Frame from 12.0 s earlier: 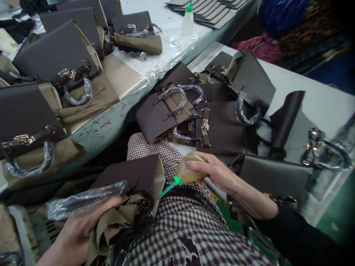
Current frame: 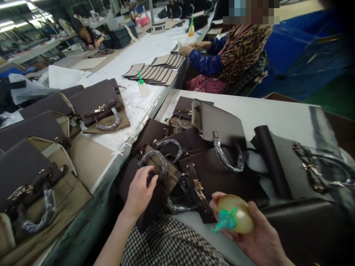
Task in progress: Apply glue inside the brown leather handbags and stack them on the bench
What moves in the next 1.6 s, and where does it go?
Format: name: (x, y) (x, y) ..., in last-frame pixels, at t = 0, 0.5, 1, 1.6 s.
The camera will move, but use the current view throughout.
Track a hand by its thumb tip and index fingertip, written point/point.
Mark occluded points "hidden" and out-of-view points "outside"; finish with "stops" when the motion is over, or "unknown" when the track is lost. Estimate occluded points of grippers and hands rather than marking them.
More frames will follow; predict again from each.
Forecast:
glue bottle with green nozzle: (234, 214) (253, 227) outside hidden
brown leather handbag: (153, 183) (151, 192) hidden outside
left hand: (157, 177)/(156, 169) (135, 192)/(133, 181) unknown
right hand: (243, 201)/(218, 196) (258, 205)/(230, 207) (271, 261)/outside unknown

